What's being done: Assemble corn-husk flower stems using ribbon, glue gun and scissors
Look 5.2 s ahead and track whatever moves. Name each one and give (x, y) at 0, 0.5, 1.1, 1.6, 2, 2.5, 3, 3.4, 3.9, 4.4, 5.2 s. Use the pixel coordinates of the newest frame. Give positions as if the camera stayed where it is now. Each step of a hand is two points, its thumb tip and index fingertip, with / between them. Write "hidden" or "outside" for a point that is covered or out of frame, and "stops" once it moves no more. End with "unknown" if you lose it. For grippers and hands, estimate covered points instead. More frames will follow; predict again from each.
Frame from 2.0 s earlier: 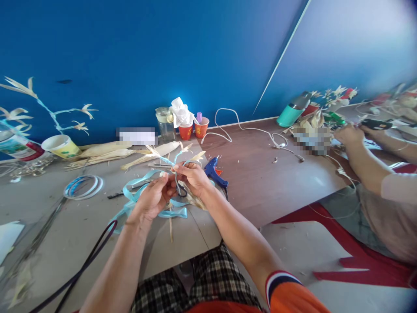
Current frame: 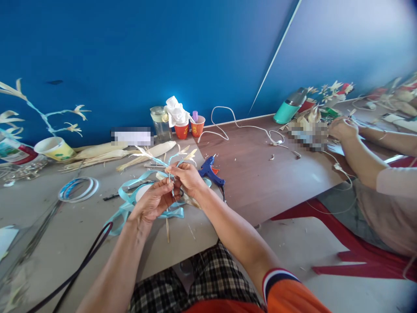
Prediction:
corn-husk flower stem wrapped in blue ribbon: (167, 166) (169, 166) (168, 167) (173, 163) (172, 163) (172, 164) (174, 162) (178, 159) (178, 159) (173, 158) (160, 156)
left hand: (175, 185)/(172, 185) (178, 186)/(172, 186) (181, 185)/(175, 190) (175, 182)/(175, 184) (176, 186)/(171, 188) (178, 187)/(173, 189) (182, 186)/(174, 190) (182, 184)/(178, 184) (181, 184)/(176, 185) (176, 181)/(174, 184) (164, 177)/(164, 178)
right hand: (166, 167)/(169, 172) (167, 167)/(171, 173) (167, 168)/(170, 172) (171, 161)/(174, 168) (170, 164)/(174, 169) (170, 164)/(174, 169) (172, 162)/(176, 167) (176, 158)/(179, 165) (177, 159)/(179, 164) (178, 155)/(179, 166) (204, 181)/(203, 177)

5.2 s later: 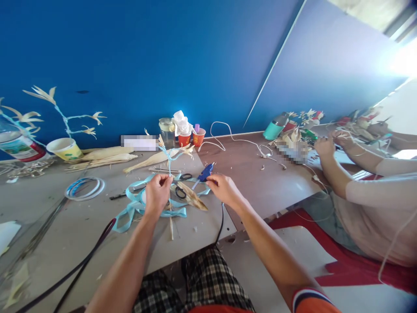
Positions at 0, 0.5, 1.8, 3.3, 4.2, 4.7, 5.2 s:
blue hot glue gun: (206, 173) (207, 174) (193, 180) (196, 180) (192, 183) (193, 183) (196, 180)
right hand: (206, 183)/(204, 180) (210, 184)/(212, 175) (189, 189)/(192, 190) (190, 188)/(196, 193) (187, 192)/(194, 192) (187, 191)/(194, 192) (191, 188)/(198, 189)

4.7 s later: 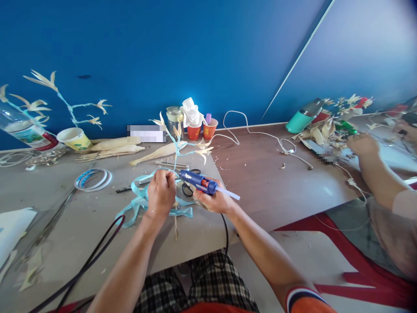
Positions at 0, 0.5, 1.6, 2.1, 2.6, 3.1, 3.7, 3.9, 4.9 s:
corn-husk flower stem wrapped in blue ribbon: (177, 152) (173, 152) (163, 150) (169, 153) (185, 150) (183, 153) (183, 156) (169, 166) (154, 176)
blue hot glue gun: (201, 183) (203, 179) (216, 177) (221, 174) stops
left hand: (170, 175)/(171, 177) (170, 174)/(170, 175) (173, 171)/(170, 172) (176, 173)/(174, 174) (184, 175)/(185, 179) (186, 178)/(189, 179) (176, 171)/(178, 170) (154, 164)/(153, 163) unknown
right hand: (193, 192)/(201, 193) (198, 188)/(206, 189) (215, 182)/(217, 171) (176, 161)/(174, 160) (184, 155)/(184, 159) (183, 158)/(182, 161) (180, 162)/(180, 164) (170, 176)/(171, 180) (168, 180)/(166, 179)

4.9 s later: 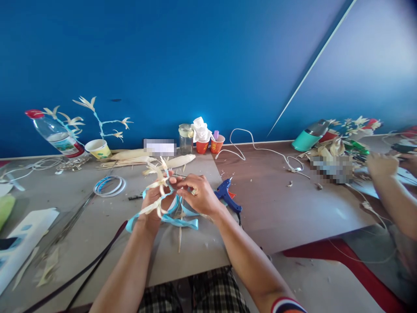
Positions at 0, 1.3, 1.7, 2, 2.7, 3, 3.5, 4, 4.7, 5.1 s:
corn-husk flower stem wrapped in blue ribbon: (167, 185) (177, 192) (177, 193) (176, 194) (179, 200) (179, 203) (175, 201) (184, 197) stops
right hand: (179, 190)/(177, 189) (190, 180)/(191, 184) (193, 182)/(194, 183) (195, 180)/(197, 184) (193, 184)/(196, 187) (192, 189)/(195, 190) (204, 170)/(205, 175) (192, 177)/(195, 172) (192, 178)/(196, 176) (194, 178)/(191, 180)

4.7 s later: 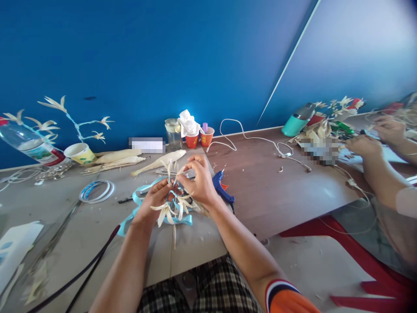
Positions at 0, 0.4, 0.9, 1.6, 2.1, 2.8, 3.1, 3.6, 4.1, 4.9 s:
corn-husk flower stem wrapped in blue ribbon: (173, 193) (173, 192) (171, 190) (166, 193) (161, 194) (156, 195) (158, 198) (154, 199) (164, 202) (173, 205)
left hand: (174, 185)/(175, 188) (176, 184)/(177, 187) (172, 182)/(172, 181) (167, 183)/(168, 185) (165, 185)/(166, 188) (162, 187)/(163, 188) (164, 191)/(167, 194) (160, 191)/(163, 193) (171, 194)/(170, 199) (177, 196)/(179, 202)
right hand: (180, 176)/(183, 172) (182, 175)/(180, 177) (178, 178)/(175, 181) (179, 178)/(176, 180) (186, 173)/(178, 167) (188, 174)/(174, 168) (177, 177)/(170, 176) (175, 182)/(167, 182) (185, 169)/(177, 170) (180, 184)/(183, 186)

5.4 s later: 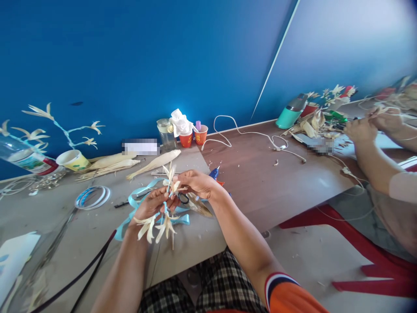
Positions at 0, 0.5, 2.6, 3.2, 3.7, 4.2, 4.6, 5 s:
corn-husk flower stem wrapped in blue ribbon: (165, 203) (168, 194) (149, 182) (148, 167) (146, 170) (157, 159) (167, 155) (143, 176)
left hand: (171, 193)/(172, 199) (167, 185)/(168, 187) unknown
right hand: (170, 180)/(175, 188) (173, 173)/(174, 173) (157, 212)/(164, 212) (162, 194)/(164, 198) (164, 191)/(164, 193) (167, 183)/(167, 184) (171, 178)/(170, 180) (168, 192)/(162, 196)

